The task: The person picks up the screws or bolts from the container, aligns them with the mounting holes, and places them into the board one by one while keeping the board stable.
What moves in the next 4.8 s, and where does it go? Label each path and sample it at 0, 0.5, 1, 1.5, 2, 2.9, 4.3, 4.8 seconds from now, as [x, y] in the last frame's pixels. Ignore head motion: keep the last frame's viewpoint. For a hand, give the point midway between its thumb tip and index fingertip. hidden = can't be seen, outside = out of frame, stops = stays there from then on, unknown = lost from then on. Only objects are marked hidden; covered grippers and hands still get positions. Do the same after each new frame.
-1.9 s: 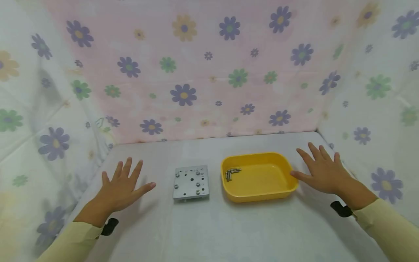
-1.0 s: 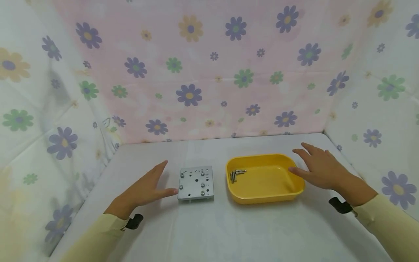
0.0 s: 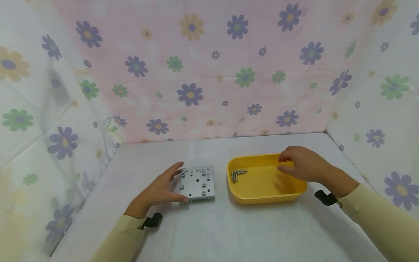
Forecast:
right hand: [274, 167] [264, 166] [256, 165] [248, 166] [241, 170] [235, 175] [232, 173] [233, 166]

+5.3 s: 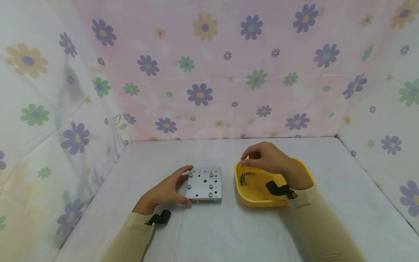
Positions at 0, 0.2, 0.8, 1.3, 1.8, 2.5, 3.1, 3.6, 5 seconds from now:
short silver screw: [242, 164] [240, 163] [223, 164] [213, 166] [206, 173] [204, 178] stops
right hand: [238, 163] [236, 162] [219, 164] [209, 165] [201, 171] [199, 176] [199, 177] [200, 179] [201, 181]

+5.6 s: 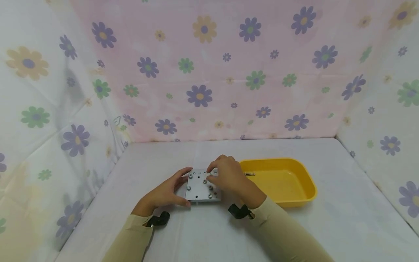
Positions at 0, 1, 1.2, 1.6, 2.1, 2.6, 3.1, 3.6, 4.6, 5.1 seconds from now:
right hand: [202, 176] [220, 169] [224, 169] [230, 170] [237, 171] [240, 174] [240, 177] [240, 179] [244, 183] [245, 182]

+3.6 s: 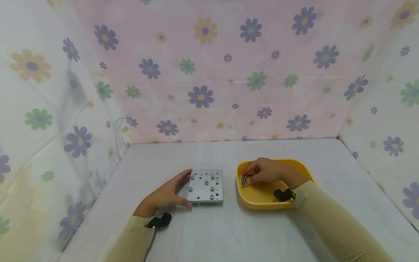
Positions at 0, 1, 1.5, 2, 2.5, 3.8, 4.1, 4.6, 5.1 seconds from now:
long silver bolt: [245, 181] [247, 186] [247, 185] [248, 184] [248, 183] [247, 173] [247, 170] [241, 173] [235, 175]
right hand: [242, 179] [246, 183] [247, 183] [246, 182] [247, 180] [244, 169] [244, 167] [238, 168] [231, 172]

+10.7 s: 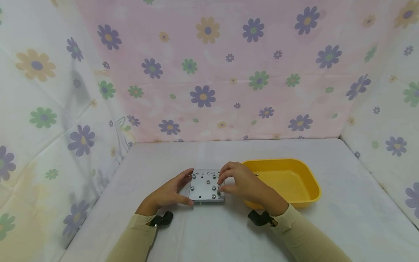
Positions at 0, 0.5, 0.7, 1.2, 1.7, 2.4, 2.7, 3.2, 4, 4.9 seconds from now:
right hand: [215, 188] [216, 191] [215, 190] [214, 191] [214, 191] [214, 193] [214, 194] [214, 195] [214, 193] [223, 182]

